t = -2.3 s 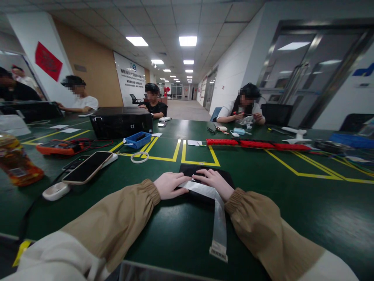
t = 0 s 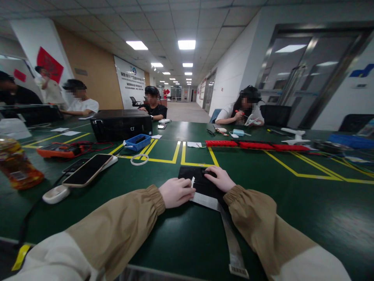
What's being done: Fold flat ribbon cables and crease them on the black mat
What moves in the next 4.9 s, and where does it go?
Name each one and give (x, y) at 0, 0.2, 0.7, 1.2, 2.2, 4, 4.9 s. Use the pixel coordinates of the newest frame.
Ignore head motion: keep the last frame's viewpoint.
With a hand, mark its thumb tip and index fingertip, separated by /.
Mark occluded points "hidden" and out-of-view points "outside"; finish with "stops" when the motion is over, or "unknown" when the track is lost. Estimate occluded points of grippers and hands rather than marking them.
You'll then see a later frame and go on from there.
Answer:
white flat ribbon cable: (210, 203) (209, 203) (208, 203) (206, 203) (217, 186) (271, 176) (271, 176)
black mat: (205, 185) (205, 185) (205, 185) (203, 184) (213, 169) (305, 193) (305, 193)
left hand: (193, 196)/(195, 192) (192, 196)/(194, 193) (192, 195)/(189, 195) (170, 170)/(167, 174) (167, 174)/(168, 176) stops
right hand: (206, 174)/(205, 173) (206, 174)/(205, 173) (206, 174)/(205, 173) (205, 174)/(205, 173) (223, 163)/(223, 162) (236, 163)/(232, 159) (178, 215)/(169, 202)

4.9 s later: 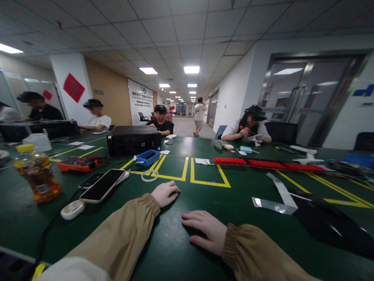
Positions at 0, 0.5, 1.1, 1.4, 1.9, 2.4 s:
right hand: (191, 241)/(181, 224) (191, 241)/(181, 224) (192, 238)/(183, 224) (218, 197)/(214, 197) unknown

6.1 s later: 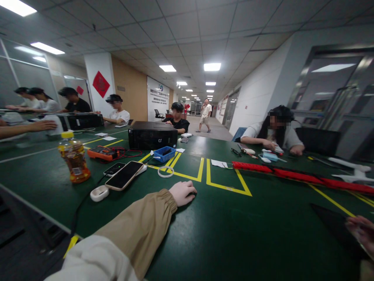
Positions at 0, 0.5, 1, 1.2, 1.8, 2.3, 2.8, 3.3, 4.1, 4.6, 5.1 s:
white flat ribbon cable: hidden hidden (296, 211) (243, 212) (228, 221) (222, 216) (214, 206) (218, 193) (225, 196) (226, 195) (229, 194)
left hand: (194, 196)/(197, 194) (194, 197)/(196, 194) (196, 197)/(198, 195) (205, 202)/(205, 202) (216, 211)/(208, 220) (204, 184)/(199, 197) (185, 169)/(183, 177) (179, 170)/(179, 173) (188, 174)/(187, 178) (187, 173)/(187, 177) (181, 168)/(189, 177)

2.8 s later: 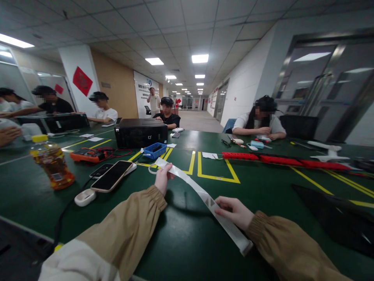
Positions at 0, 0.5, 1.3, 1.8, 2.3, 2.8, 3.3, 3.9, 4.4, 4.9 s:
white flat ribbon cable: (204, 196) (207, 184) (214, 186) (214, 185) (218, 183) (223, 183) (222, 190) (218, 190) (216, 190) (213, 189)
left hand: (174, 164)/(173, 171) (169, 165)/(169, 168) (178, 168)/(177, 172) (176, 167)/(177, 171) (170, 163)/(179, 171) (183, 170)/(184, 176) (193, 183)/(194, 185) (194, 188)/(187, 194) (195, 189)/(196, 187) (190, 183)/(192, 185)
right hand: (214, 209)/(213, 210) (232, 194)/(223, 188) (227, 188)/(224, 189) (228, 187)/(226, 192) (230, 185)/(231, 193) (232, 185)/(233, 195) (231, 186)/(234, 197) (230, 190)/(229, 191) (230, 194)/(224, 187) (234, 192)/(224, 185)

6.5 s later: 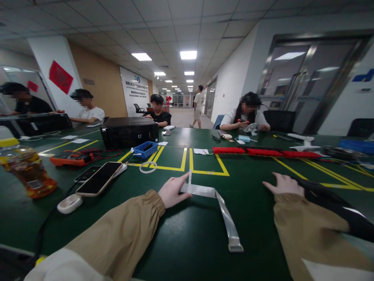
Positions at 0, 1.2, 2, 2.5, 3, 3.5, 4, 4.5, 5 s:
white flat ribbon cable: (210, 192) (214, 203) (214, 204) (215, 212) (215, 214) (215, 214) (215, 214) (215, 215) (215, 217)
black mat: (327, 205) (257, 171) (213, 195) stops
left hand: (190, 195)/(190, 172) (194, 201)/(197, 181) (195, 203)/(199, 187) (195, 209)/(198, 193) (195, 209)/(198, 195) (196, 211)/(198, 196) (196, 207)/(199, 199) (196, 205)/(192, 204) (198, 213)/(193, 208)
right hand: (264, 179)/(272, 174) (239, 181)/(239, 170) (213, 223)/(206, 202) (212, 199)/(204, 191) (203, 194)/(196, 188) (203, 190)/(196, 185) (210, 183)/(206, 180) (209, 184)/(209, 183) (210, 184)/(210, 183)

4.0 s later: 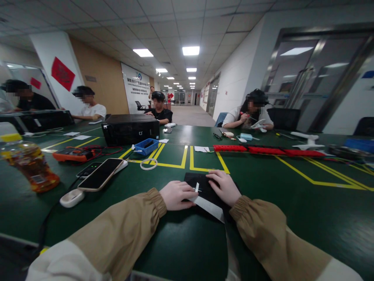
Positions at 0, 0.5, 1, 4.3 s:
white flat ribbon cable: (215, 212) (215, 213) (215, 215) (267, 178)
left hand: (195, 204)/(198, 196) (196, 202)/(192, 201) (197, 210)/(192, 205) (170, 174)/(171, 172)
right hand: (210, 181)/(206, 178) (210, 182)/(210, 180) (210, 182)/(210, 180) (275, 168)/(270, 167)

